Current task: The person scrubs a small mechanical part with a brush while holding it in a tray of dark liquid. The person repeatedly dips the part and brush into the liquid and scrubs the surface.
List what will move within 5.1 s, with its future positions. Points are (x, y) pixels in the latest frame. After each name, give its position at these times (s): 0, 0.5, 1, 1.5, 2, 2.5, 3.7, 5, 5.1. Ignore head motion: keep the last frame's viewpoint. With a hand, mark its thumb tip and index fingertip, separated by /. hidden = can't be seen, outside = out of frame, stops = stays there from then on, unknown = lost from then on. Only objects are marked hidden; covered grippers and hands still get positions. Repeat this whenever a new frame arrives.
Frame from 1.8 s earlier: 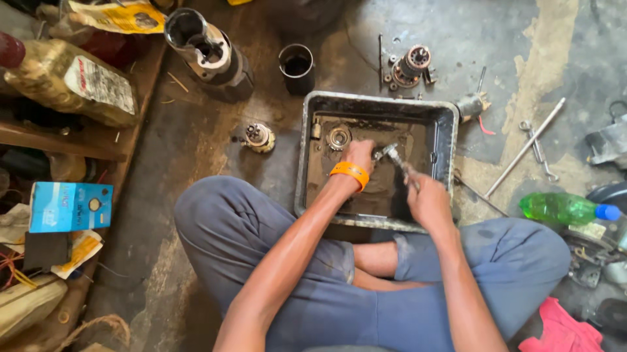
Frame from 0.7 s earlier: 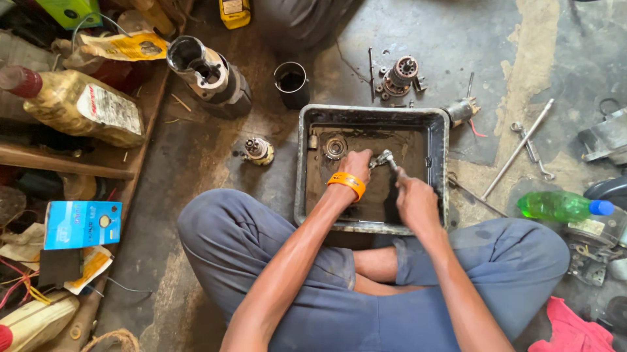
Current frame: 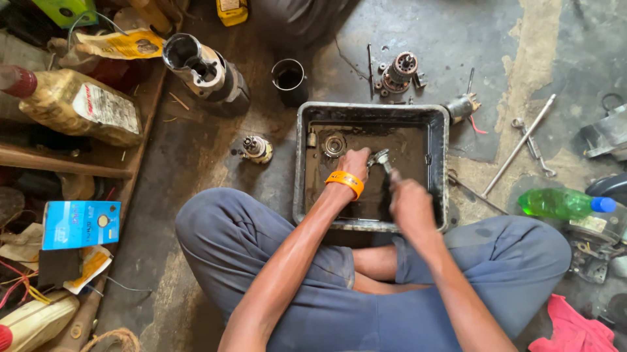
toothbrush with dark handle: (391, 171) (395, 170) (389, 175) (389, 175) (394, 174) (392, 192) (391, 169) stops
right hand: (401, 186)/(396, 181) (398, 186)/(393, 183) (392, 188)/(388, 178) (400, 187)/(394, 182) (402, 190)/(397, 179) (404, 208)/(397, 198) (397, 181)/(393, 180) (390, 185)/(387, 188) (396, 187)/(394, 185)

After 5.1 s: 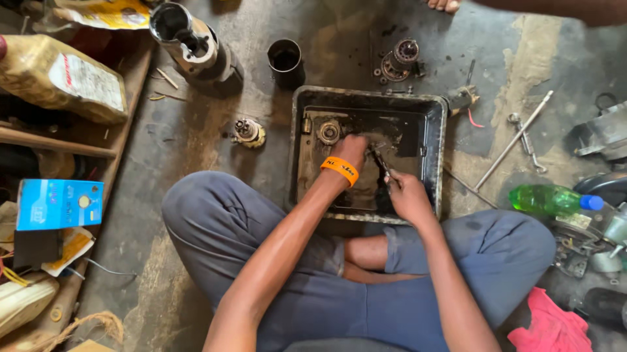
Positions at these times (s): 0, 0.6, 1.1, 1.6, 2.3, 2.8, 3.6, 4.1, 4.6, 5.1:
toothbrush with dark handle: (383, 167) (379, 189) (382, 168) (389, 165) (385, 177) (378, 172) (386, 169) (381, 171) (389, 160) (376, 171)
small forked metal lever: (371, 147) (366, 151) (368, 146) (368, 150) (365, 162) (364, 153) (360, 152) (362, 151) (367, 150) (362, 155)
right hand: (390, 182)/(387, 180) (392, 200)/(390, 190) (394, 183)/(387, 167) (393, 182)/(388, 175) (393, 186)/(391, 175) (392, 187)/(387, 185) (395, 183)/(392, 178) (393, 183)/(390, 177) (390, 181)/(384, 180) (387, 182)/(381, 178)

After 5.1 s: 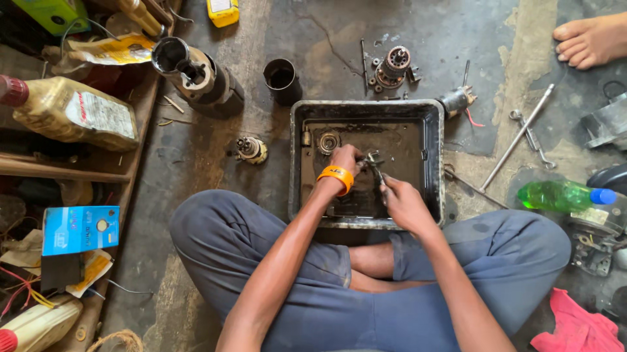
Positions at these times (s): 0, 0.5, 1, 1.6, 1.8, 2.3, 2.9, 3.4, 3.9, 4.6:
toothbrush with dark handle: (379, 176) (375, 176) (385, 175) (389, 176) (389, 173) (384, 197) (386, 180) (388, 169) (394, 156) (388, 170)
right hand: (390, 186)/(384, 182) (381, 188)/(379, 176) (388, 187)/(384, 178) (391, 188)/(388, 188) (391, 190)/(387, 190) (396, 204)/(392, 196) (397, 189)/(393, 179) (399, 184)/(393, 173) (401, 182)/(396, 177) (395, 186)/(392, 174)

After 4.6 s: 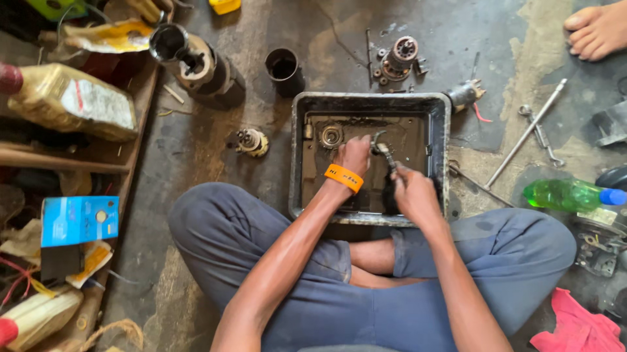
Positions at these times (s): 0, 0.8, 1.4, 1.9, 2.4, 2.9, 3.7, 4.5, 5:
toothbrush with dark handle: (392, 163) (391, 164) (382, 173) (397, 180) (391, 165) (384, 171) (381, 175) (398, 170) (395, 155)
small forked metal lever: (375, 143) (373, 145) (370, 148) (371, 153) (372, 161) (370, 157) (368, 158) (369, 150) (376, 144)
left hand: (363, 151)/(365, 147) (364, 153)/(365, 153) (364, 151)/(365, 151) (361, 152)/(359, 147) (357, 159)/(363, 155) (356, 157)/(359, 157) (354, 160)/(355, 158) (366, 150)/(363, 139) (370, 151)/(367, 152)
right hand: (398, 179)/(396, 167) (394, 175)/(392, 171) (396, 181)/(392, 179) (403, 195)/(398, 187) (397, 180)/(392, 171) (399, 183)/(394, 184) (394, 182)/(390, 181) (408, 187)/(404, 174) (402, 177)/(397, 169)

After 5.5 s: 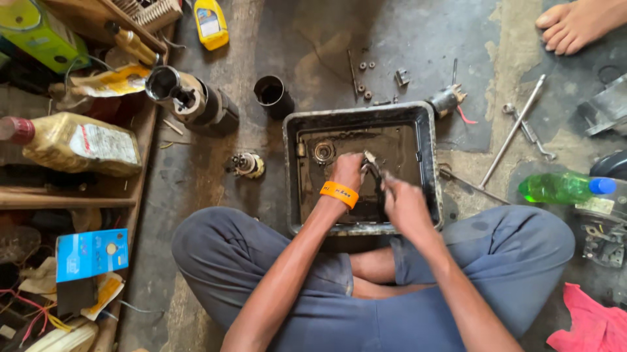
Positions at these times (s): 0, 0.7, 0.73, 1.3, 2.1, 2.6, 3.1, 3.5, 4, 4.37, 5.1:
toothbrush with dark handle: (379, 173) (387, 170) (386, 170) (391, 167) (388, 189) (389, 176) (383, 172) (385, 174) (387, 184) (383, 167) (388, 164)
small forked metal lever: (366, 166) (364, 160) (362, 159) (364, 161) (363, 159) (362, 156) (365, 159) (364, 160) (361, 154) stops
left hand: (363, 164)/(362, 161) (361, 162)/(357, 150) (360, 162)/(357, 151) (353, 163)/(356, 159) (357, 166)/(353, 146) (357, 166)/(357, 149) (355, 164)/(363, 152) (356, 164)/(357, 152) (359, 152)/(349, 141) (359, 158)/(358, 154) (361, 161)/(357, 151)
right hand: (396, 185)/(389, 181) (400, 180)/(397, 170) (400, 181)/(396, 171) (395, 182)/(393, 172) (400, 200)/(398, 192) (400, 188)/(395, 175) (388, 184)/(384, 178) (393, 185)/(390, 180) (400, 196)/(398, 186) (395, 185)/(391, 178) (392, 183)/(388, 178)

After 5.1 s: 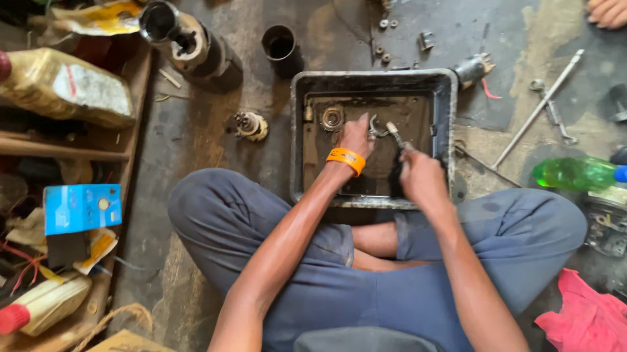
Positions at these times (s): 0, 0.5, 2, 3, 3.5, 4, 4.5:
toothbrush with dark handle: (401, 142) (388, 156) (394, 141) (398, 143) (389, 146) (397, 144) (400, 157)
left hand: (371, 136)/(368, 126) (371, 139)/(369, 128) (372, 134)/(371, 130) (383, 128)/(373, 125) (381, 129)/(371, 131) (382, 128)/(372, 123) (371, 124)/(362, 107)

